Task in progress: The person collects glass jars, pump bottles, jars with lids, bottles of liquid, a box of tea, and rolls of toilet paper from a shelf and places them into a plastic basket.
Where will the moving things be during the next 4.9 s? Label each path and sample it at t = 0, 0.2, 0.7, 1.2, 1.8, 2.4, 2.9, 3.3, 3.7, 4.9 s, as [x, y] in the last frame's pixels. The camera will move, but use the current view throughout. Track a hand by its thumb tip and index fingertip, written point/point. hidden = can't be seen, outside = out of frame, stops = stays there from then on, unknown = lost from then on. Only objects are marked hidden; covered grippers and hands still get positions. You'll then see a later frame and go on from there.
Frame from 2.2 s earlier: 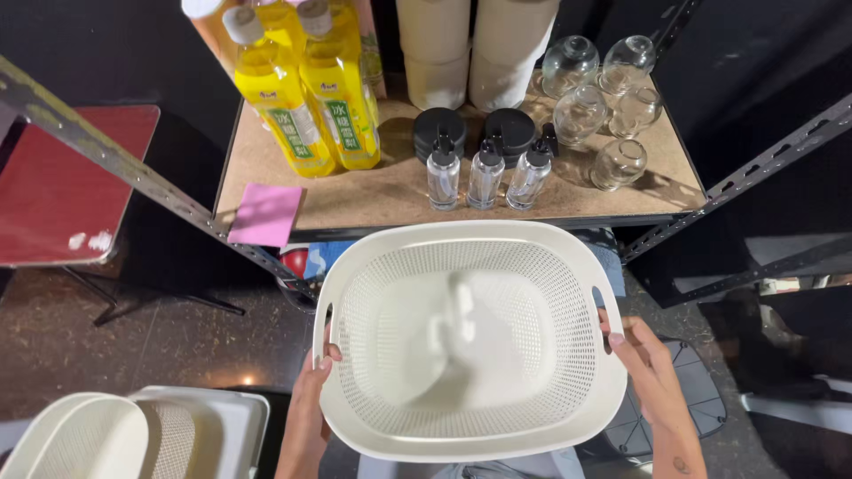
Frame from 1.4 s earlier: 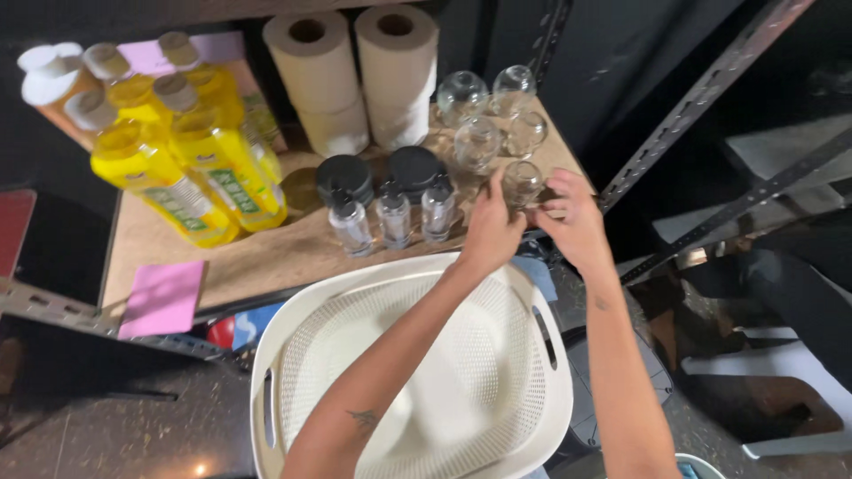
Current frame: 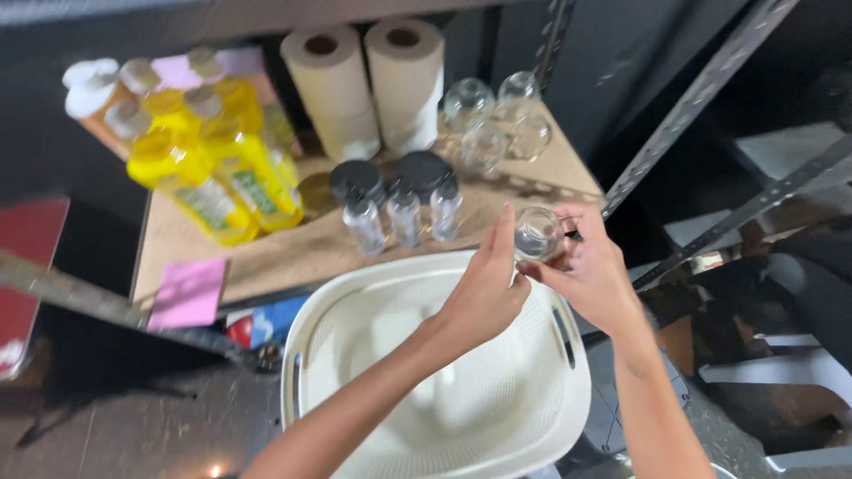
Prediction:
small round glass jar: [535, 233] [468, 288] [392, 345] [401, 341] hidden hidden hidden hidden hidden hidden
small round glass jar: [530, 137] [530, 137] [530, 137] [530, 137] [530, 137] [530, 137] [543, 137] [564, 152] [477, 253] [378, 340]
left hand: [520, 279]/[509, 207] [457, 336]/[442, 252] [397, 357]/[389, 337] [399, 346]/[397, 333] [451, 277]/[457, 273] [555, 148]/[542, 145] [540, 157]/[523, 119] [563, 178]/[541, 134] [480, 285]/[465, 225] [366, 348]/[362, 330]
right hand: [524, 268]/[557, 211] [459, 324]/[465, 254] [388, 378]/[376, 328] [400, 360]/[393, 325] [458, 310]/[456, 296] [557, 165]/[568, 122] [542, 152]/[560, 117] [567, 188]/[582, 138] [466, 290]/[479, 231] [380, 361]/[373, 327]

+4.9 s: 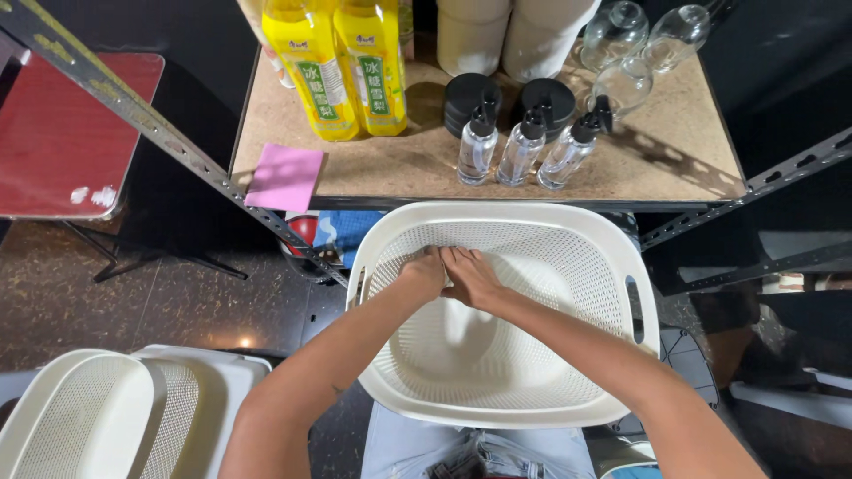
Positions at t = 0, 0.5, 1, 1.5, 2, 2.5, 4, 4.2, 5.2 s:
small round glass jar: [446, 275] [435, 278] [420, 283] stops
large round glass jar: [622, 85] [622, 85] [622, 85] [622, 85] [644, 96] [722, 172] [393, 295] hidden hidden
left hand: [432, 280]/[430, 261] [469, 278]/[461, 262] [702, 197]/[688, 144] [657, 90]/[600, 71] [677, 91]/[626, 76] [753, 203]/[707, 142] [404, 312]/[402, 299] [409, 304]/[405, 302] [702, 145]/[686, 98]
right hand: [443, 295]/[444, 261] [474, 299]/[465, 248] [665, 175]/[654, 140] [649, 125]/[669, 69] [648, 131]/[678, 75] [702, 195]/[754, 155] [427, 324]/[416, 297] [435, 326]/[422, 300] [681, 138]/[684, 114]

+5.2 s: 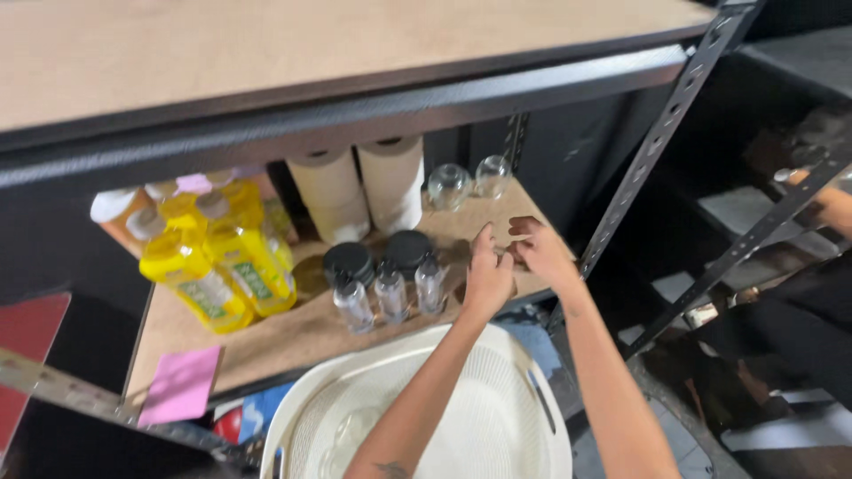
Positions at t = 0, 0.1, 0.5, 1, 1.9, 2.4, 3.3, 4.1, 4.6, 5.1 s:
small round glass jar: [491, 176] [491, 176] [491, 176] [496, 199] [520, 294] [391, 420] [394, 464] hidden hidden hidden
large round glass jar: [449, 186] [449, 186] [449, 186] [449, 186] [449, 186] [449, 186] [449, 186] [449, 186] [449, 186] [436, 204]
left hand: [506, 252]/[488, 222] [507, 242]/[489, 215] [500, 231]/[477, 201] [495, 230]/[475, 191] [515, 352]/[483, 281] [385, 475]/[365, 409] outside/[364, 451] [482, 306]/[470, 276] [454, 239]/[422, 226] [445, 239]/[410, 212]
right hand: [513, 243]/[509, 226] [512, 235]/[515, 211] [507, 210]/[525, 182] [509, 215]/[523, 175] [499, 325]/[536, 288] [378, 475]/[365, 413] outside/[369, 447] [481, 275]/[466, 264] [473, 230]/[476, 207] [457, 224]/[465, 183]

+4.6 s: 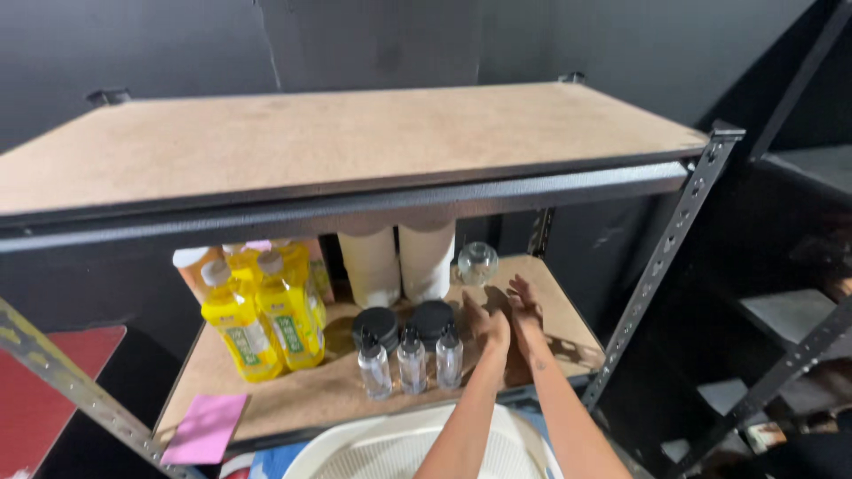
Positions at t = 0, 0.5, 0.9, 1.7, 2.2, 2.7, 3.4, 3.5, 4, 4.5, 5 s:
large round glass jar: [477, 262] [476, 271] [491, 288] [528, 438] outside outside hidden hidden hidden hidden outside
left hand: [493, 305]/[462, 289] [485, 303]/[453, 274] [492, 314]/[460, 279] outside/[497, 404] outside outside outside outside/[381, 473] outside/[384, 478] outside/[390, 473] outside/[385, 476]
right hand: [512, 297]/[515, 276] [496, 291]/[506, 253] [501, 307]/[507, 270] outside/[508, 389] outside/[424, 478] outside outside outside outside outside outside

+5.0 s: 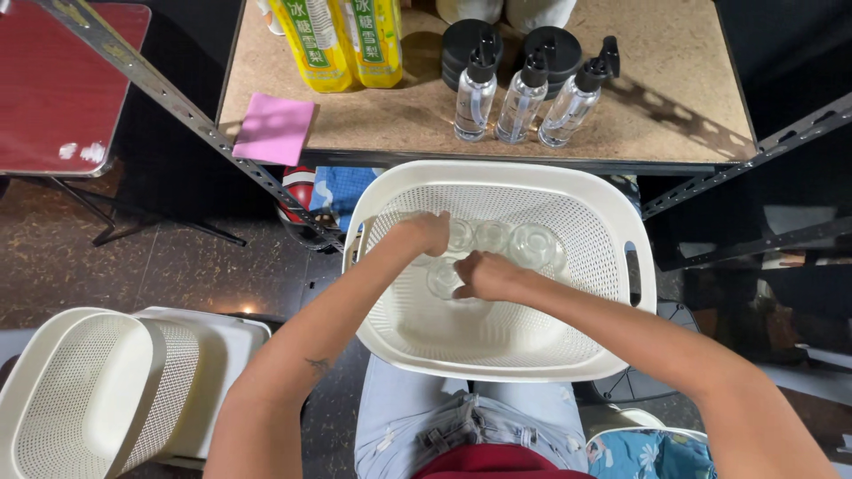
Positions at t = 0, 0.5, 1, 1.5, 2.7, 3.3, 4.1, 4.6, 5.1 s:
large round glass jar: [446, 277] [427, 290] [427, 290] hidden hidden hidden hidden hidden hidden
large round glass jar: [535, 247] [533, 247] [483, 278] [419, 316] [426, 319] stops
clear pump bottle with black top: [572, 104] [572, 104] [572, 104] [572, 104] [585, 96] [499, 232] [443, 271] stops
left hand: [433, 242]/[444, 215] [417, 291]/[444, 220] [411, 268]/[438, 223] [423, 264]/[444, 219] [578, 152]/[568, 87] [503, 251]/[480, 230] [426, 263]/[428, 264] [471, 190]/[482, 158] [542, 141]/[524, 68]
right hand: [452, 297]/[471, 284] [532, 250]/[532, 231] [465, 357]/[458, 281] [439, 327]/[431, 286] [570, 120]/[594, 74] [488, 259]/[497, 231] [450, 285]/[440, 260] [504, 193]/[504, 184] [531, 120]/[556, 69]

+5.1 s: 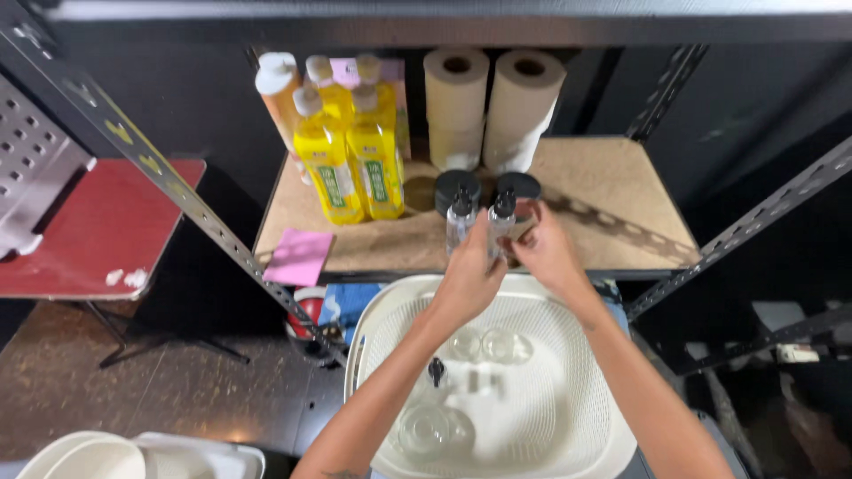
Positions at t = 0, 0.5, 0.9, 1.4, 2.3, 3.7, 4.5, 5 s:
clear pump bottle with black top: [501, 226] [506, 237] [499, 294] [467, 363] [457, 369] stops
clear pump bottle with black top: [459, 224] [459, 224] [459, 224] [459, 224] [459, 224] [482, 287] [470, 418] [456, 418]
left hand: [505, 264]/[487, 213] [508, 270]/[494, 224] [509, 307]/[485, 290] [464, 374]/[454, 357] [444, 330]/[449, 323] [486, 297]/[469, 263] [450, 412]/[453, 405] [431, 400]/[440, 395]
right hand: [500, 247]/[514, 210] [497, 247]/[509, 217] [491, 321]/[505, 288] [466, 383]/[466, 362] [481, 337]/[472, 334] [486, 308]/[488, 275] [474, 437]/[472, 415] [466, 430]/[457, 406]

